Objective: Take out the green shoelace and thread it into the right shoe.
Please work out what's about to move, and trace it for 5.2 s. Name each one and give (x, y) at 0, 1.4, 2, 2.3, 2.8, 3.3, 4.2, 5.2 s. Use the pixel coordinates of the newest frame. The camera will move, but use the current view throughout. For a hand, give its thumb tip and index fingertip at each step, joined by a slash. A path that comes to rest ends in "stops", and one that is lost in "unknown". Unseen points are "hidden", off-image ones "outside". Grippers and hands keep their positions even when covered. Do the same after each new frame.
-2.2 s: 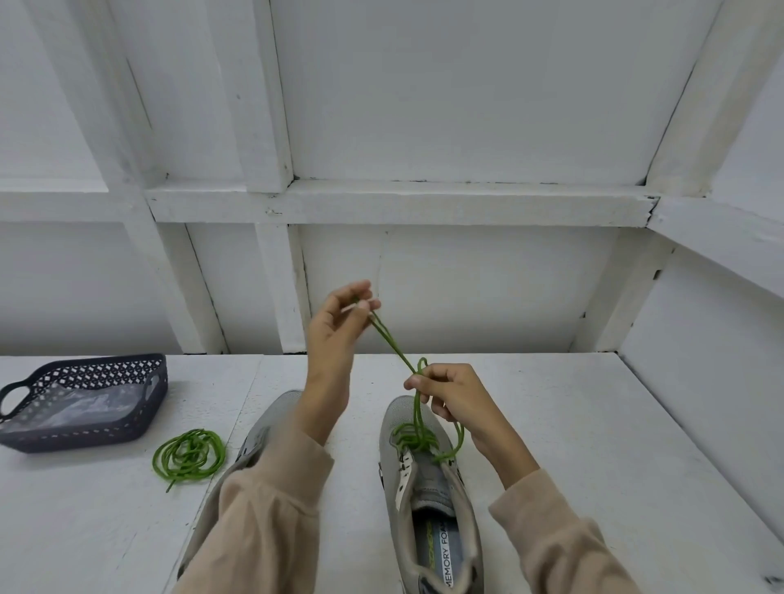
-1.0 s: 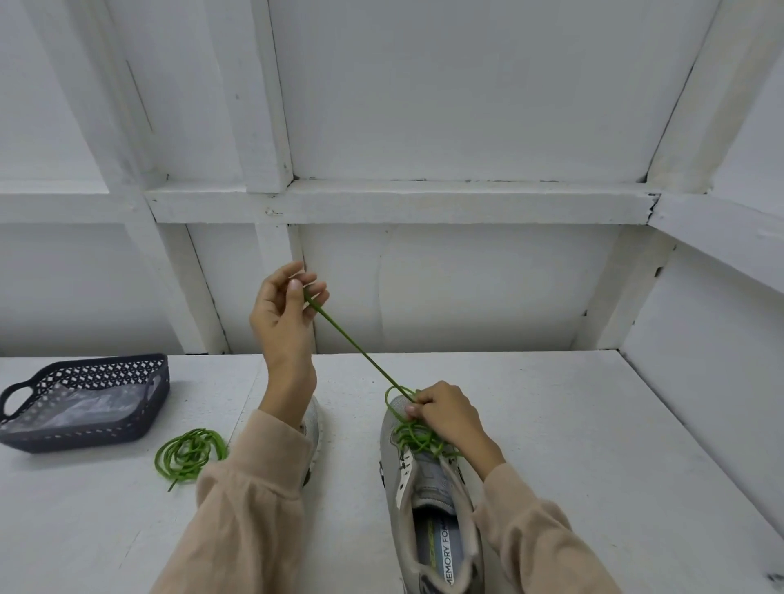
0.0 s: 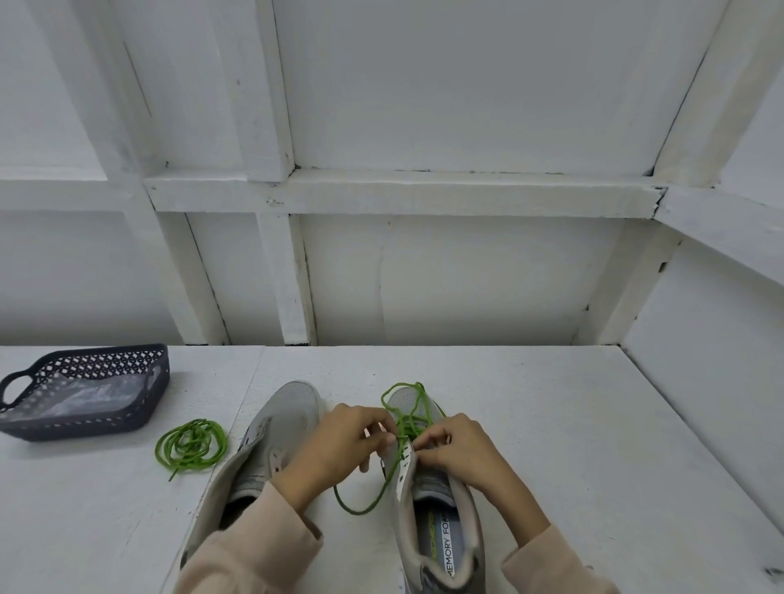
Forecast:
green shoelace: (405, 426) (419, 416) (415, 410) (412, 415) (416, 431) (423, 405) (425, 422) (430, 397)
left hand: (392, 434)/(395, 439) (395, 428)/(394, 431) (419, 433)/(419, 419) (418, 440)/(418, 429) (414, 451)/(417, 437) (420, 454)/(414, 438) (430, 366)/(446, 387) (431, 362)/(454, 368)
right hand: (409, 451)/(406, 443) (410, 450)/(403, 445) (411, 451)/(410, 459) (411, 444)/(417, 453) (414, 424)/(431, 428) (424, 306)/(444, 311) (425, 349)/(420, 384) (426, 307)/(416, 306)

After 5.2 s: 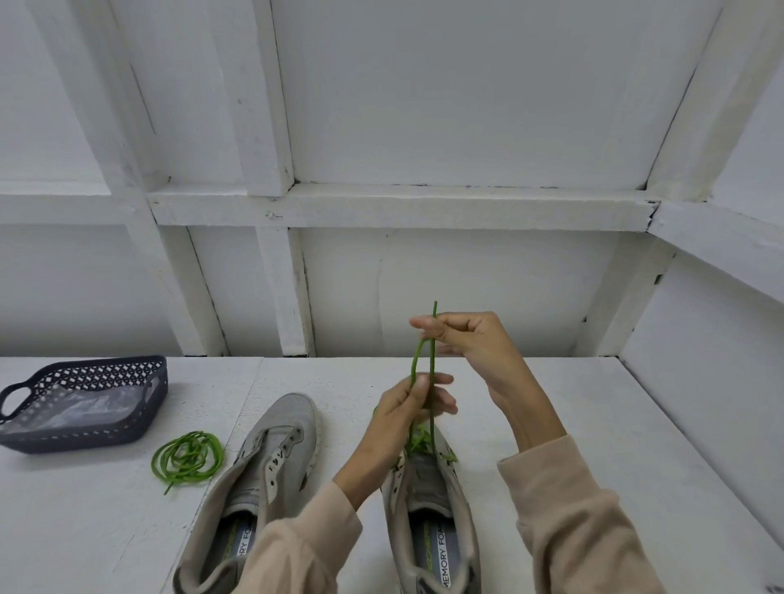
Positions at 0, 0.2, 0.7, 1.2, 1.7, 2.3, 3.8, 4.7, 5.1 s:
green shoelace: (425, 410) (418, 417) (413, 423) (420, 388) (409, 371) (427, 364) (405, 433) (428, 420) (425, 373)
left hand: (426, 375)/(450, 381) (416, 350)/(440, 349) (427, 348)/(442, 365) (443, 416)/(452, 430) (437, 419)/(442, 428) (463, 460)/(446, 410) (411, 455)/(379, 411) (450, 442)/(421, 388) (465, 463)/(444, 428)
right hand: (421, 320)/(412, 319) (419, 319)/(410, 304) (414, 333)/(401, 339) (408, 318)/(405, 326) (399, 270)/(391, 279) (426, 265)/(418, 271) (413, 458)/(426, 461) (422, 330)/(409, 340) (413, 235)/(402, 242)

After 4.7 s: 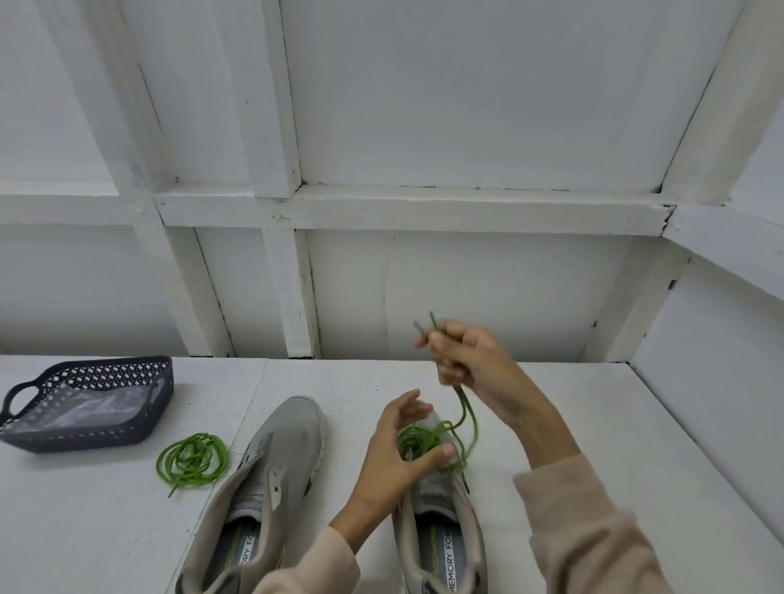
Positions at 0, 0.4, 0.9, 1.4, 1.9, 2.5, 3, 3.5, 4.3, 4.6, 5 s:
green shoelace: (435, 429) (433, 381) (435, 354) (434, 411) (427, 400) (429, 405) (433, 398) (430, 392) (427, 400) (427, 400) (431, 415)
left hand: (457, 451)/(427, 395) (472, 472)/(451, 435) (473, 467)/(451, 433) (430, 406)/(453, 420) (453, 426)/(449, 393) (470, 467)/(445, 414) (463, 472)/(427, 421) (448, 469)/(446, 424) (419, 365)/(442, 364) (428, 334)/(428, 333) (407, 330)/(410, 334)
right hand: (429, 336)/(416, 346) (422, 239)/(411, 246) (448, 147)/(445, 146) (431, 357)/(441, 369) (421, 428)/(416, 425) (413, 329)/(415, 330) (437, 292)/(431, 298) (423, 287)/(420, 292) (412, 298)/(411, 298) (425, 310)/(417, 295) (477, 286)/(473, 295)

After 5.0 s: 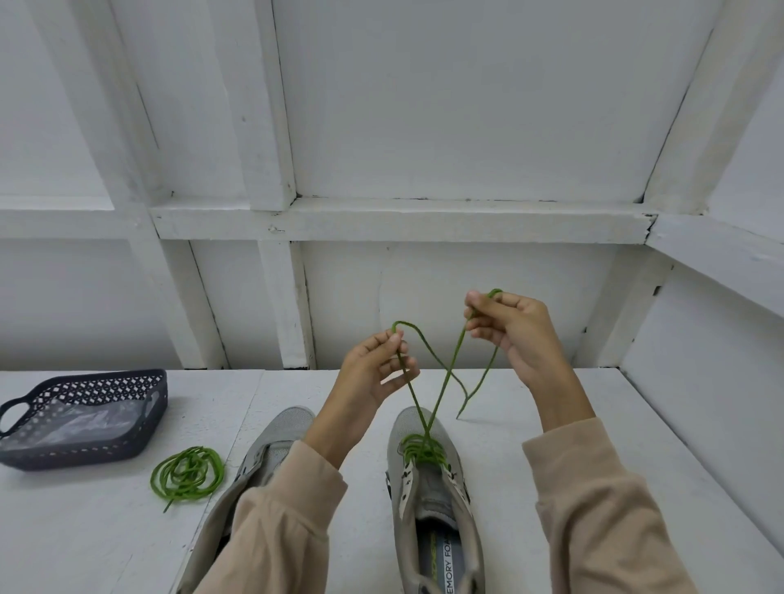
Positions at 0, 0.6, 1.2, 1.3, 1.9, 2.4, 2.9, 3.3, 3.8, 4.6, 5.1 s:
green shoelace: (428, 423) (424, 383) (414, 421) (416, 429) (420, 444) (424, 443) (426, 443) (425, 442) (420, 446) (413, 441) (417, 458)
left hand: (403, 338)/(405, 343) (426, 312)/(409, 302) (398, 358)/(392, 355) (378, 350)/(390, 356) (381, 428)/(396, 422) (448, 473)/(437, 473) (458, 472)/(442, 468) (442, 474)/(422, 480) (423, 460)/(416, 465) (305, 396)/(323, 396) (423, 426)/(420, 413)
right hand: (470, 295)/(466, 303) (513, 208)/(494, 210) (516, 295)/(508, 295) (495, 350)/(489, 352) (455, 476)/(454, 471) (457, 471)/(453, 467) (450, 472)/(448, 472) (441, 477)/(437, 458) (439, 471)/(432, 448) (445, 410)/(445, 422) (419, 433)/(400, 431)

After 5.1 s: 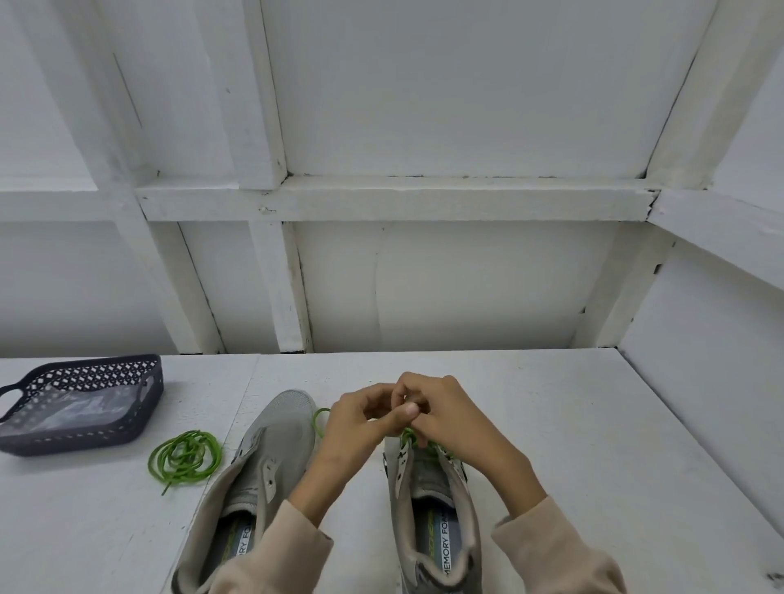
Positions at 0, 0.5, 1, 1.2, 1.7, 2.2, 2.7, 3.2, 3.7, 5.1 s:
green shoelace: (414, 438) (410, 427) (404, 426) (405, 426) (407, 426) (414, 424) (415, 422) (409, 418) (420, 427) (404, 423)
left hand: (420, 407)/(416, 394) (391, 421)/(398, 415) (396, 452)/(400, 454) (402, 450)/(406, 452) (402, 451)/(407, 456) (403, 455)/(409, 440) (394, 445)/(413, 434) (432, 458)/(432, 438) (421, 429)/(423, 437) (440, 450)/(443, 440)
right hand: (415, 414)/(397, 412) (405, 429)/(402, 406) (412, 457)/(408, 450) (412, 456)/(407, 450) (414, 455)/(410, 450) (411, 456)/(408, 450) (412, 458)/(408, 451) (411, 460)/(413, 459) (424, 414)/(426, 422) (429, 440)/(430, 433)

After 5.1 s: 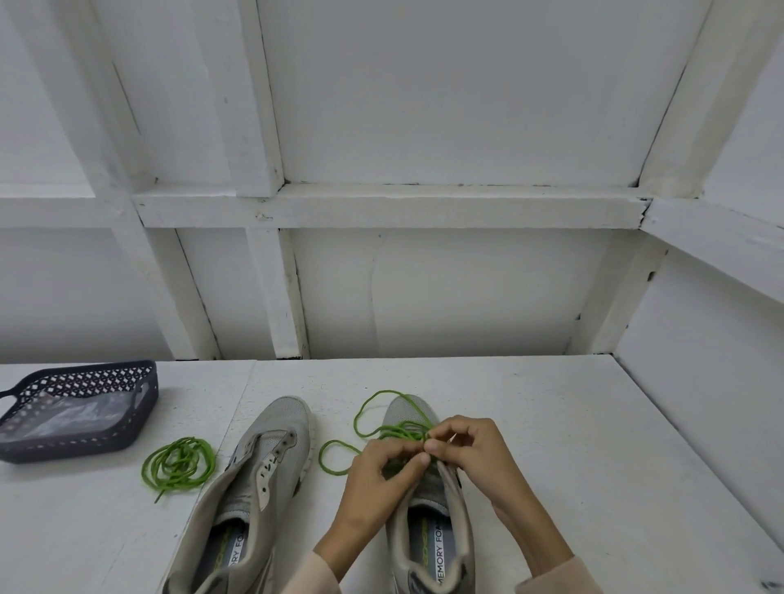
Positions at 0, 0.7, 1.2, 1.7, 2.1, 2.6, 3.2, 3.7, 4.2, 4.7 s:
green shoelace: (398, 430) (421, 402) (407, 399) (414, 418) (423, 387) (423, 360) (419, 406) (418, 418) (419, 426) (417, 428)
left hand: (434, 457)/(437, 447) (447, 475)/(435, 456) (439, 429)/(451, 444) (442, 430)/(450, 440) (452, 451)/(450, 433) (466, 456)/(440, 436) (433, 329)/(437, 331) (404, 348)/(407, 350) (370, 359)/(373, 347) (385, 338)/(393, 322)
right hand: (424, 447)/(425, 440) (426, 298)/(423, 298) (411, 300)/(420, 279) (399, 422)/(406, 425) (417, 331)/(428, 338) (412, 261)/(416, 272) (418, 303)/(416, 278) (490, 358)/(499, 351) (524, 365)/(513, 360) (398, 379)/(387, 388)

